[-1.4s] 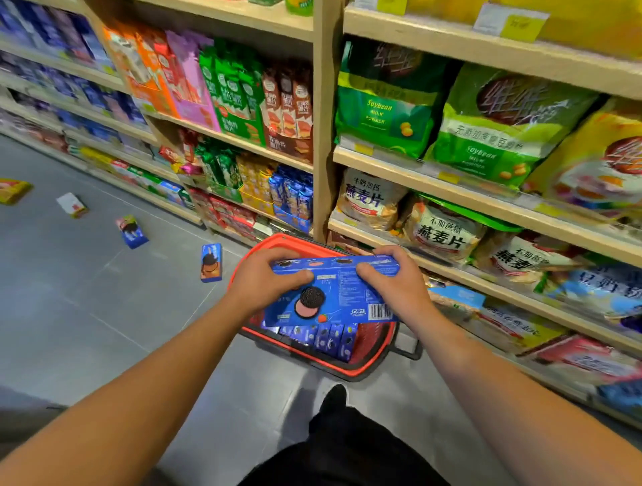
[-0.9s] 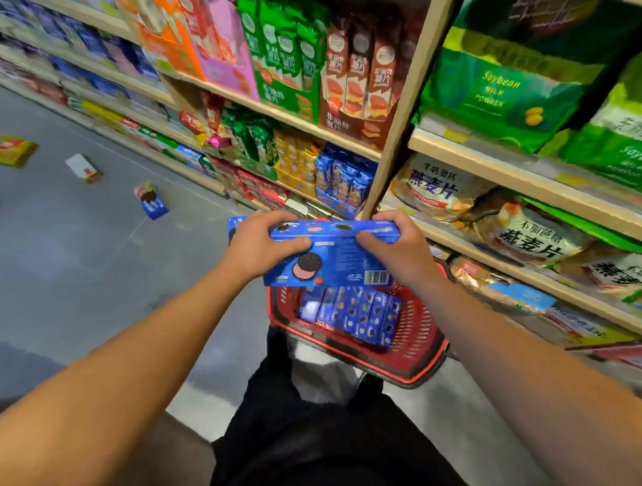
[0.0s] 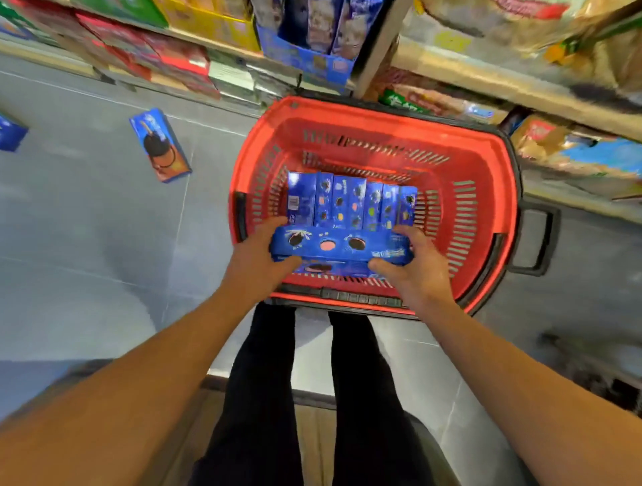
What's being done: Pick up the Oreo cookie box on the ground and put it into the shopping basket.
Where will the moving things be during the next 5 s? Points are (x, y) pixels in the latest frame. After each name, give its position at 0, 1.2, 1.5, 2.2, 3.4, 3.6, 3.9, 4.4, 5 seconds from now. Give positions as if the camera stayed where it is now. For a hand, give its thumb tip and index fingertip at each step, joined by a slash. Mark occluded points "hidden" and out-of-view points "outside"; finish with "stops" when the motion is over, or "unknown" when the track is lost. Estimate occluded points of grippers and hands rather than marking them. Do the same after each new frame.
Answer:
blue Oreo box with pink-cream cookie: (339, 250) (333, 166) (333, 168) (339, 167) stops
blue and brown chocolate Oreo box: (160, 145) (160, 145) (160, 145) (160, 145) (160, 145) (160, 145) (160, 145) (156, 141) (125, 173)
left hand: (295, 260)/(283, 221) (314, 185)/(309, 157) (314, 187)/(316, 164) (271, 346)/(237, 285) outside outside (40, 171)/(30, 145) (134, 191)/(124, 174) (127, 173)/(128, 177)
right hand: (369, 260)/(391, 226) (347, 185)/(357, 169) (351, 193)/(365, 170) (337, 346)/(341, 266) outside (8, 177)/(32, 137) (95, 175)/(112, 146) (150, 180)/(170, 148) (139, 200)/(145, 176)

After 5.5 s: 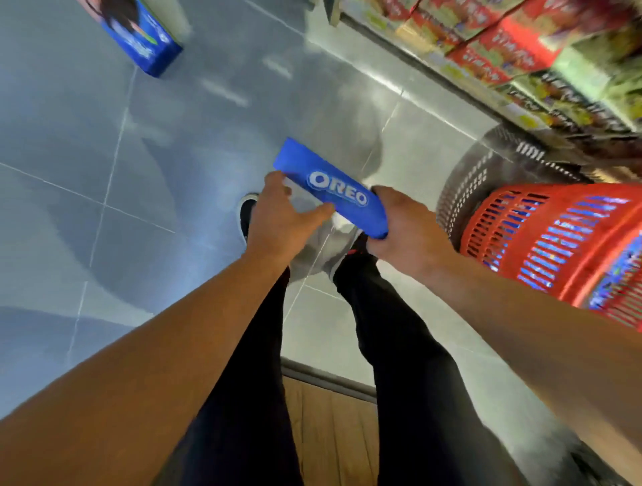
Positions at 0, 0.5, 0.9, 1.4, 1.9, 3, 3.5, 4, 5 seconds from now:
blue and brown chocolate Oreo box: (333, 187) outside hidden hidden hidden outside outside (598, 246) outside
left hand: (332, 204)/(293, 178) outside unknown
right hand: (372, 238)/(370, 204) outside unknown

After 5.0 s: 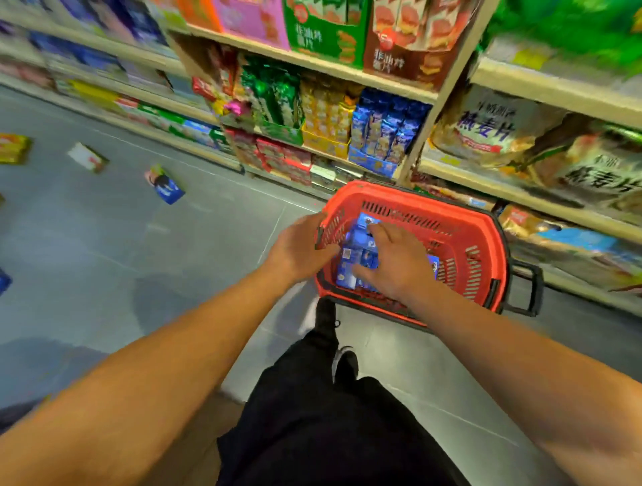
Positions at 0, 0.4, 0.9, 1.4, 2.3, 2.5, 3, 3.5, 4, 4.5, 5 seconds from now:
green, pink and blue Oreo box: (164, 185) (164, 185) (164, 185) (164, 185) (164, 185) (164, 185) (164, 185) (162, 183) (132, 179) (34, 120) outside
left hand: (338, 249)/(326, 217) (244, 284)/(216, 239) (93, 267)/(62, 234) outside (16, 122)/(16, 107) (32, 130)/(33, 114) (113, 185)/(113, 165) (156, 193)/(162, 173) (126, 188)/(136, 167) (3, 124)/(47, 109) outside
right hand: (349, 266)/(372, 229) (296, 298)/(305, 235) (148, 279)/(158, 220) (85, 211)/(109, 168) (39, 121)/(72, 107) (43, 127)/(74, 117) (127, 183)/(148, 172) (163, 202)/(177, 183) (137, 191)/(148, 169) (32, 138)/(53, 110) outside

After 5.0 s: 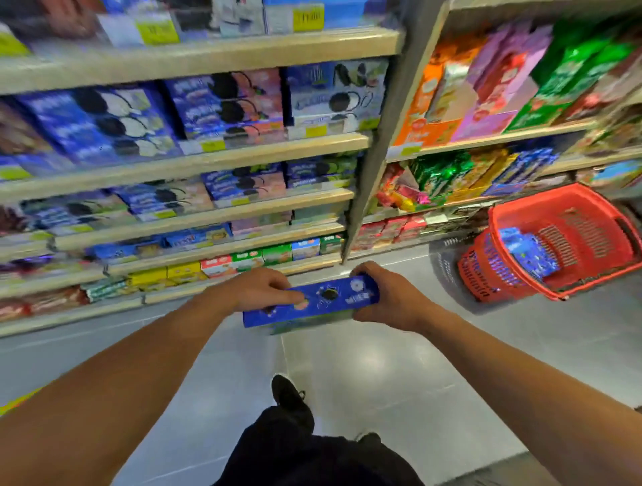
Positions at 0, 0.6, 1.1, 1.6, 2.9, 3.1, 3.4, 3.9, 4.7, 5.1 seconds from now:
green, pink and blue Oreo box: (311, 302) (478, 296) (594, 238) outside outside (632, 228) (594, 237) (523, 253) (516, 259) (516, 259)
left hand: (306, 298)/(293, 301) (431, 243)/(411, 233) (601, 170)/(554, 171) outside/(625, 151) outside/(614, 210) (622, 230)/(599, 223) (590, 244)/(569, 235) (521, 260)/(504, 251) (543, 250)/(523, 245) (622, 220)/(585, 218)
right hand: (353, 317)/(354, 281) (552, 269)/(544, 241) outside outside outside outside (611, 238)/(598, 229) (535, 257)/(531, 245) (561, 257)/(546, 238) (630, 224)/(603, 198)

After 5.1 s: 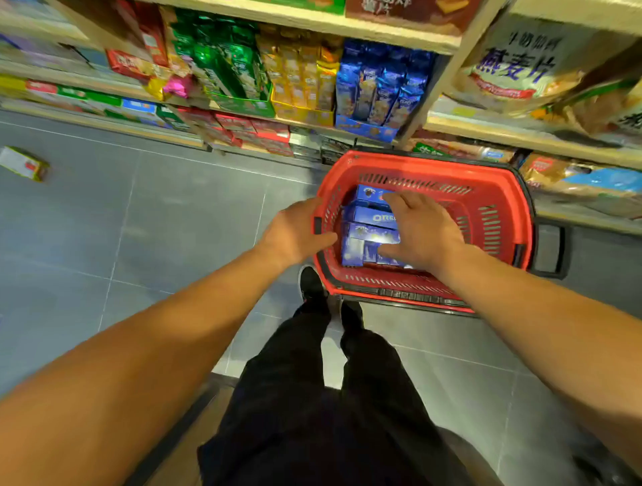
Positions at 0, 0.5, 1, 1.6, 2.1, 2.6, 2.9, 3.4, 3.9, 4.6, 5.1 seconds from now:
left hand: (339, 235)/(323, 210) (208, 343)/(165, 313) outside outside outside outside outside outside outside outside outside
right hand: (379, 250)/(389, 194) (257, 327)/(224, 264) (16, 410)/outside outside outside outside outside outside outside outside outside

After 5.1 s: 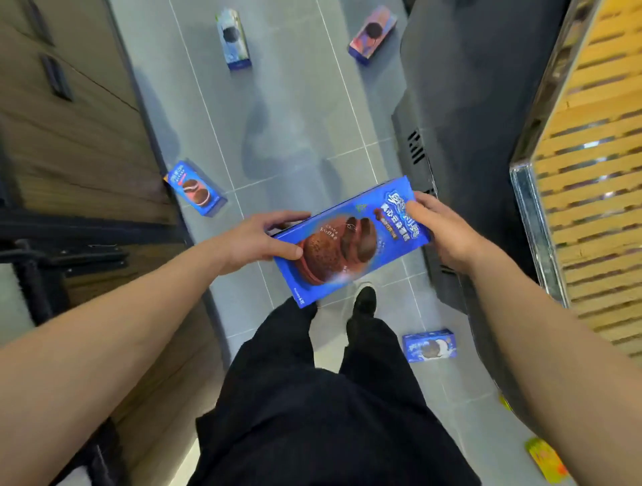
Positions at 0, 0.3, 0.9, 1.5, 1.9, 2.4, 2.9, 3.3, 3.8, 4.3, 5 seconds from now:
blue Oreo chocolate cake box: (351, 241) (323, 231) (248, 429) outside outside outside outside outside outside outside outside
left hand: (300, 259)/(312, 221) (264, 276)/(227, 225) outside outside outside outside outside outside outside outside outside
right hand: (399, 205)/(398, 202) (386, 207)/(380, 207) (259, 416)/(293, 396) outside outside outside outside outside outside outside outside

